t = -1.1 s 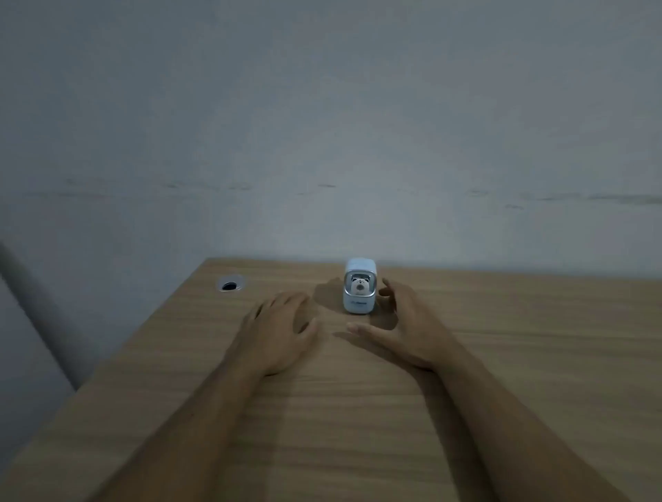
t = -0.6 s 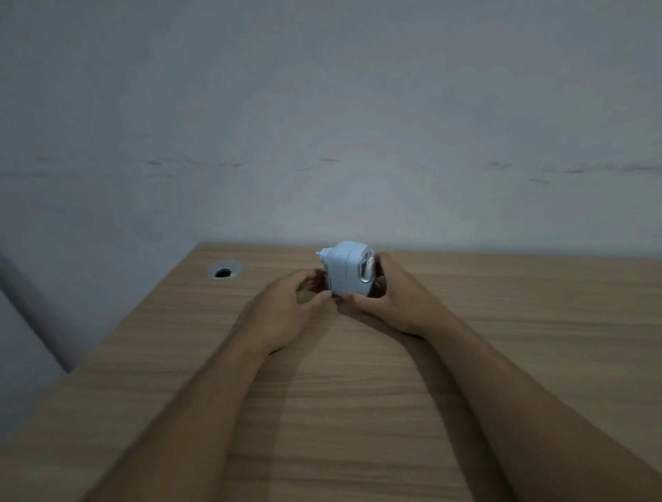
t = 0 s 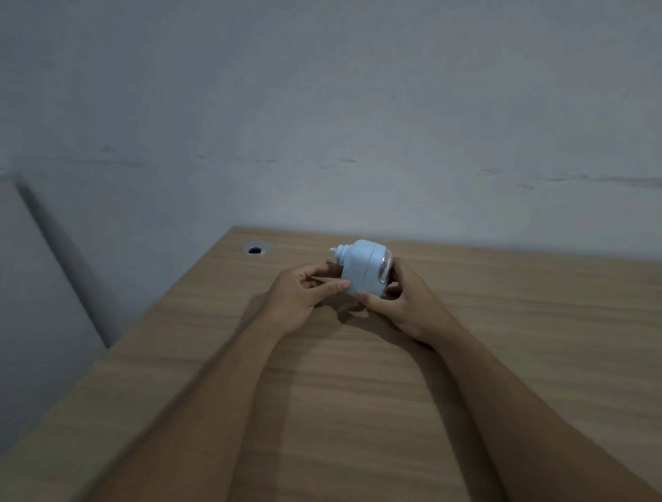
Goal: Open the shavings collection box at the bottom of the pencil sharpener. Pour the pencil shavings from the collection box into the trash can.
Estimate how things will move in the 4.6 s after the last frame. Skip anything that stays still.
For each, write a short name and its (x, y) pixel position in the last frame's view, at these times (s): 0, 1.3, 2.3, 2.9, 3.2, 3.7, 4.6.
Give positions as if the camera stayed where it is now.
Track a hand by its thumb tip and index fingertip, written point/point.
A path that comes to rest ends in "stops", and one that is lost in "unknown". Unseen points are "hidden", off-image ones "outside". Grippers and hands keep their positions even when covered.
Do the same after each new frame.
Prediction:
light blue pencil sharpener: (365, 268) (352, 323) (365, 317) (367, 310) stops
translucent blue shavings collection box: hidden hidden (303, 376) outside outside outside outside
left hand: (344, 287)/(343, 271) (331, 361)/(336, 324) (277, 394)/(282, 347) outside/(165, 465) outside outside outside
right hand: (358, 295)/(369, 264) (346, 360)/(357, 308) (367, 368)/(405, 305) outside/(225, 487) outside outside outside

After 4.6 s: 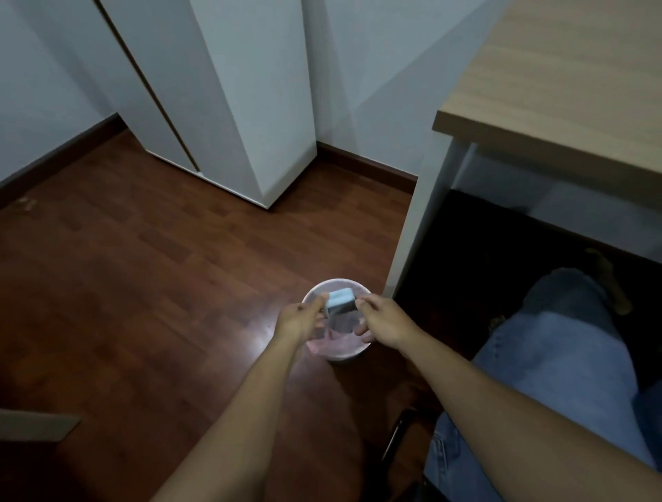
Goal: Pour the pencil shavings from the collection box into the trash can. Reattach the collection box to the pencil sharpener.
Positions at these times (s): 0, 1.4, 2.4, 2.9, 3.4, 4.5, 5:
translucent blue shavings collection box: (340, 301) (316, 160) outside outside outside hidden hidden
left hand: (326, 295)/(325, 312) (306, 181)/(298, 157) outside outside outside outside outside
right hand: (362, 303)/(356, 301) (327, 158)/(337, 141) outside outside outside outside outside

